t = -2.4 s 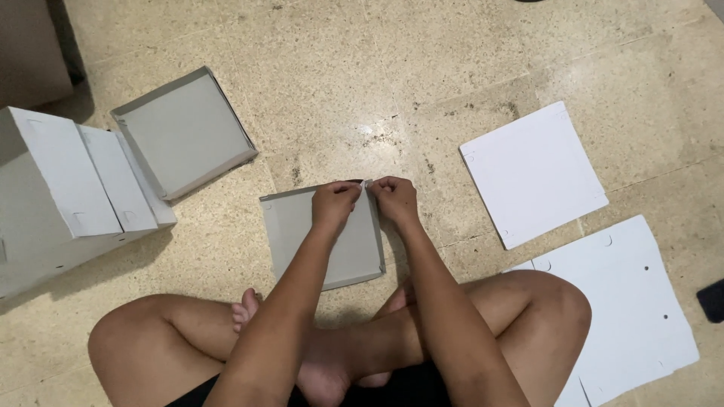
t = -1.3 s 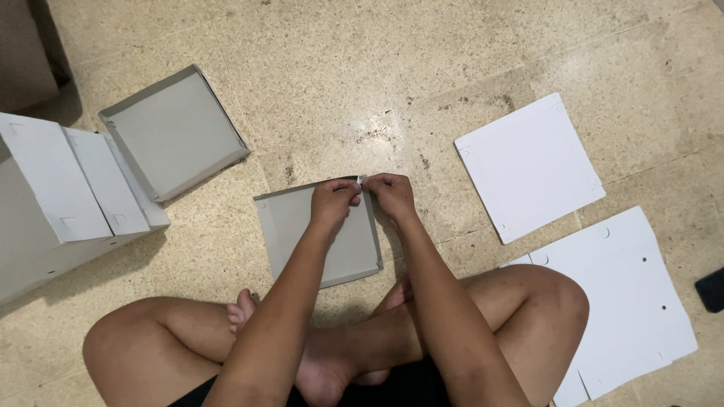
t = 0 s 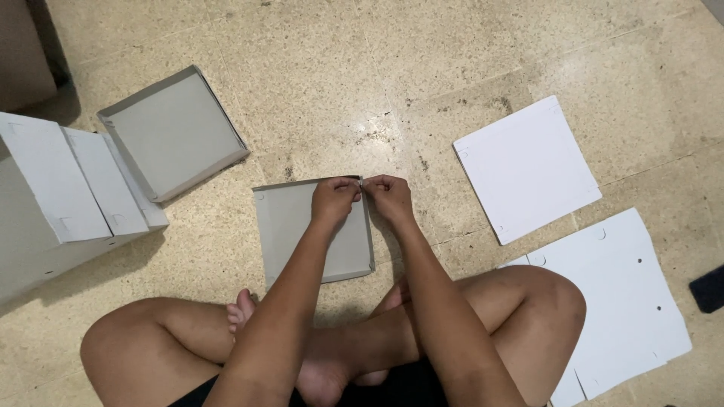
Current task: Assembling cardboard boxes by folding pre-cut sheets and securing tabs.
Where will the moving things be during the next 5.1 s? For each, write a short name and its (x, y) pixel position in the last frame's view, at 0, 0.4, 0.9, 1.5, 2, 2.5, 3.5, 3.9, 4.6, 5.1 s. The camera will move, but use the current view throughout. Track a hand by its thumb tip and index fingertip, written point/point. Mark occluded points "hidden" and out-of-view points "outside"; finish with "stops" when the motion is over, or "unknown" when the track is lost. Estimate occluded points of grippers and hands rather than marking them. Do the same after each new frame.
shallow gray and white cardboard lid: (315, 232) (313, 232) (312, 234) (318, 228) (329, 219) (397, 200) (349, 202) (334, 200) (321, 216) (321, 211)
left hand: (354, 187)/(357, 186) (350, 187)/(352, 184) (347, 247)/(340, 217) (347, 248)/(346, 216) (299, 216)/(268, 190) (321, 223)/(305, 199) (306, 221)/(294, 214) (312, 241)/(312, 213) (346, 254)/(358, 243) (363, 257)/(362, 251)
right hand: (366, 186)/(364, 187) (362, 187)/(363, 191) (360, 187)/(364, 189) (379, 199)/(385, 206) (384, 236)/(388, 247) (434, 217)/(469, 200) (400, 230)/(410, 229) (406, 211)/(437, 187) (402, 221)/(402, 213) (393, 230)/(395, 236)

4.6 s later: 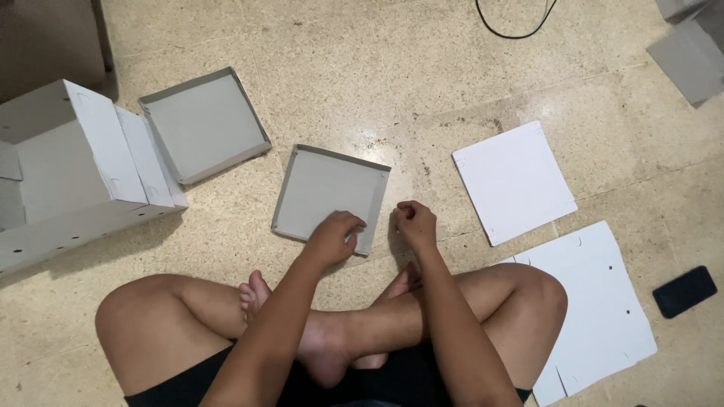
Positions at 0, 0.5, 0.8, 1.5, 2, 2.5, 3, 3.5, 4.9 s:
left hand: (352, 235)/(362, 226) (365, 243)/(363, 239) (367, 251)/(371, 239) (365, 247)/(369, 233) (367, 240)/(370, 230) (369, 237)/(373, 225) (369, 237)/(372, 226) (369, 234)/(370, 227) (364, 234)/(364, 229)
right hand: (400, 214)/(399, 209) (391, 221)/(392, 228) (386, 232)/(385, 236) (385, 238)/(382, 234) (379, 233)/(385, 233) (380, 234)/(377, 234) (374, 235)/(372, 237) (375, 235)/(372, 239) (369, 236)/(367, 237)

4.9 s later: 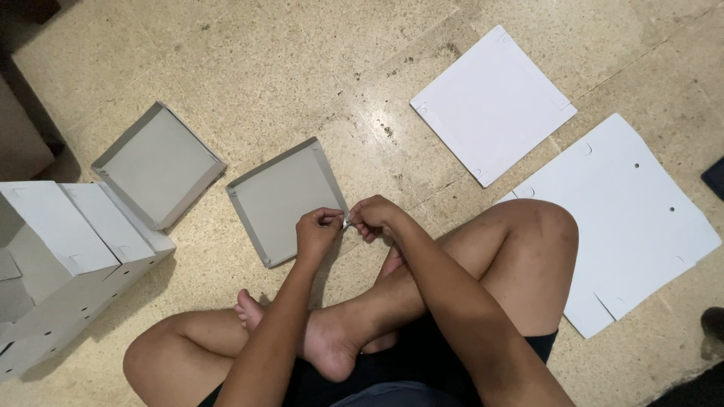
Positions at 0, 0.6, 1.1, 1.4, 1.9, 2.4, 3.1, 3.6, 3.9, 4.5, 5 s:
shallow gray and white cardboard lid: (290, 202) (288, 202) (280, 203) (280, 214) stops
left hand: (339, 222)/(340, 216) (339, 222)/(342, 216) (334, 221)/(336, 216) (333, 222)/(337, 215) (337, 223)/(335, 212) (341, 223)/(336, 214) (337, 223)/(336, 216) (322, 216)/(324, 212) (317, 221)/(311, 205) (286, 168)/(284, 154) (288, 162)/(297, 164)
right hand: (352, 219)/(351, 221) (351, 224)/(353, 222) (346, 216)/(346, 218) (346, 219)/(345, 220) (347, 219)/(347, 221) (348, 221)/(349, 222) (342, 222)/(351, 226) (337, 225)/(350, 229) (343, 228)/(354, 232) (304, 190)/(302, 166) (307, 182)/(312, 162)

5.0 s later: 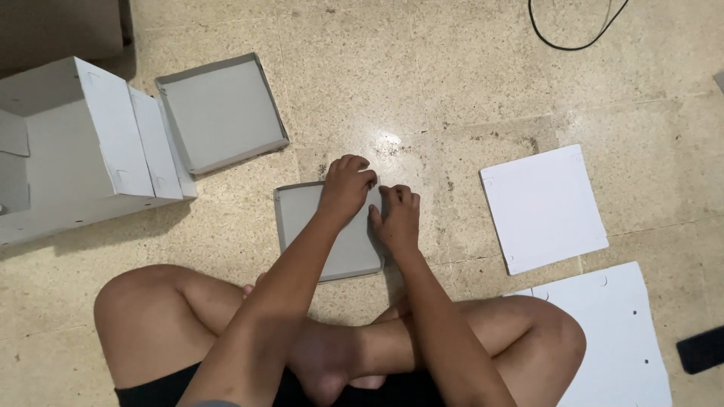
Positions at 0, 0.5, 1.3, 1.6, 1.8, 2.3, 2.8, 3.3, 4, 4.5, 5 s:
shallow gray and white cardboard lid: (330, 228) (331, 237) (327, 249) stops
left hand: (366, 180)/(372, 185) (358, 191)/(359, 200) (363, 203)/(360, 201) stops
right hand: (372, 206)/(382, 188) (371, 217)/(378, 211) (376, 208)/(376, 206) (378, 203)/(375, 205) (381, 201)/(377, 203) (382, 203)/(377, 204) (383, 205)/(379, 207) (381, 204)/(376, 208) (379, 206)/(375, 209) (380, 209)/(376, 212) (373, 208)/(369, 207)

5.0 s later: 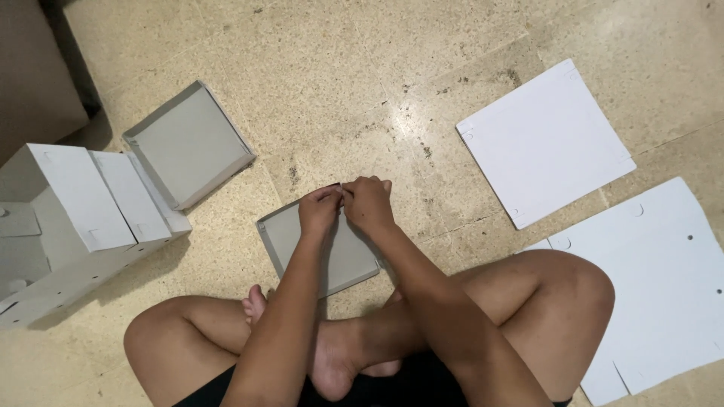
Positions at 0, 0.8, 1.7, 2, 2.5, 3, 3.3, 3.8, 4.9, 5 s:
shallow gray and white cardboard lid: (319, 243) (324, 240) (328, 233) (325, 236) (325, 234) (339, 248) (337, 249) (338, 246) (271, 334) (261, 371)
left hand: (341, 191)/(341, 190) (268, 217)/(270, 227) (287, 230)/(289, 244) (287, 241)/(284, 259) (287, 248)/(278, 252) (298, 248)/(285, 252) (286, 232)/(268, 219) (286, 221)/(273, 209) (230, 318)/(224, 305) (221, 361)/(217, 346)
right hand: (343, 190)/(343, 189) (356, 188)/(367, 188) (369, 218)/(377, 216) (372, 234)/(391, 231) (394, 234)/(430, 209) (380, 241)/(399, 223) (367, 216)/(369, 184) (368, 188)/(360, 170) (233, 311)/(246, 301) (228, 346)/(241, 338)

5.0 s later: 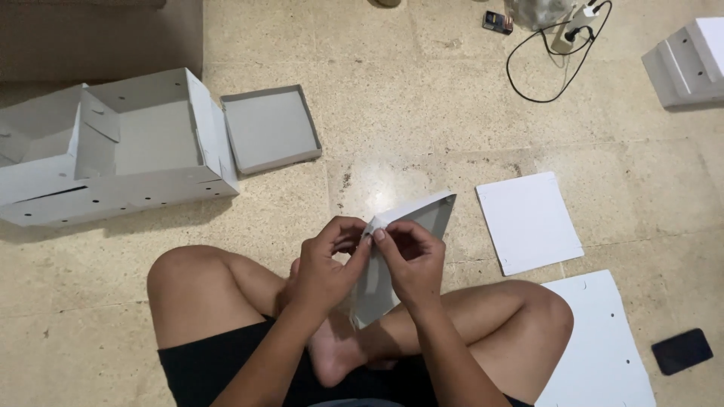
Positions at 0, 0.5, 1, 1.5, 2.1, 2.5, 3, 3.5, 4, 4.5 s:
shallow gray and white cardboard lid: (396, 256) (400, 337) (426, 384) (426, 390) (428, 398) (433, 397) (423, 379) (421, 374) (409, 387) outside
left hand: (370, 239)/(369, 229) (371, 333)/(369, 309) (383, 396)/(382, 377) (384, 406)/(385, 394) (387, 403)/(385, 393) (390, 404)/(386, 391) (396, 403)/(397, 384) (398, 403)/(408, 384) (401, 394)/(401, 352) (395, 403)/(398, 382)
right hand: (375, 232)/(379, 233) (389, 319)/(389, 301) (392, 370)/(402, 348) (391, 387)/(398, 371) (396, 390)/(400, 368) (408, 388)/(403, 364) (411, 369)/(409, 355) (418, 363)/(410, 350) (411, 361)/(401, 332) (403, 397)/(397, 381)

